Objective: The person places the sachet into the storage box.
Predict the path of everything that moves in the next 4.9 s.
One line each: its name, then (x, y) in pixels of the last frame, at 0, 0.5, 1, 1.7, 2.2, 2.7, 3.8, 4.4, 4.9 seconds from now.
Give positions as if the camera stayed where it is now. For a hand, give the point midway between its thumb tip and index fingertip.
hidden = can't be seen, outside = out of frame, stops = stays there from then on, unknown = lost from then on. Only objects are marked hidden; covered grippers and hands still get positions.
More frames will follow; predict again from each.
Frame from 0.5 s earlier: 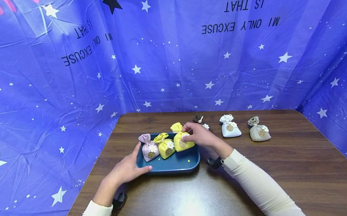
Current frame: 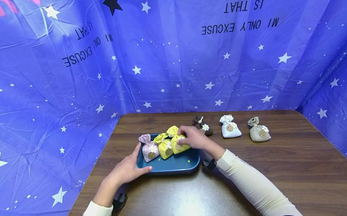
right hand: (178, 140) (179, 143) (183, 140) (220, 128) (245, 126) (261, 125) (261, 127) stops

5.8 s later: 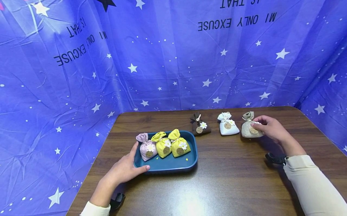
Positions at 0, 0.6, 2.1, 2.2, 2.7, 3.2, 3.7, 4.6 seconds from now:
beige linen sachet: (251, 127) (243, 126) (223, 125) (221, 125) (210, 127) (201, 131) (192, 136) (185, 140)
right hand: (254, 124) (245, 123) (223, 120) (221, 120) (210, 123) (202, 127) (192, 131) (185, 135)

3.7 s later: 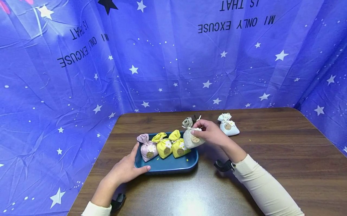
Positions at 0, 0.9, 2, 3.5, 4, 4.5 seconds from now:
beige linen sachet: (192, 136) (185, 140) (173, 145) (148, 157) (148, 158) (152, 159)
right hand: (193, 132) (186, 136) (174, 139) (149, 156) (149, 160) (160, 149)

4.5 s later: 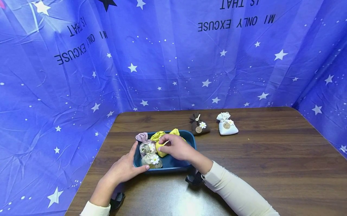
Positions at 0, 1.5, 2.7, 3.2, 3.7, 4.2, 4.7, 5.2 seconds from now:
right hand: (159, 148) (228, 129) (233, 121) stops

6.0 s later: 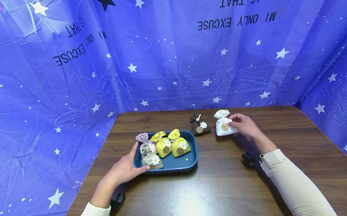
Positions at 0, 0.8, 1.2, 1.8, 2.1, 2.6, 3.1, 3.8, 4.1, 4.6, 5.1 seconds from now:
white cloth sachet: (224, 125) (214, 125) (207, 127) (199, 131) (194, 134) (187, 139) (180, 143) (170, 152) (168, 154) (163, 157) (164, 157)
right hand: (229, 122) (219, 123) (212, 124) (203, 128) (198, 131) (190, 135) (183, 139) (173, 149) (170, 152) (167, 155) (168, 156)

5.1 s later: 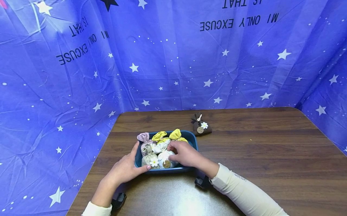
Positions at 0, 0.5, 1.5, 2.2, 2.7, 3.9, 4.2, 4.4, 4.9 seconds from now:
right hand: (169, 156) (174, 148) (199, 126) (205, 124) stops

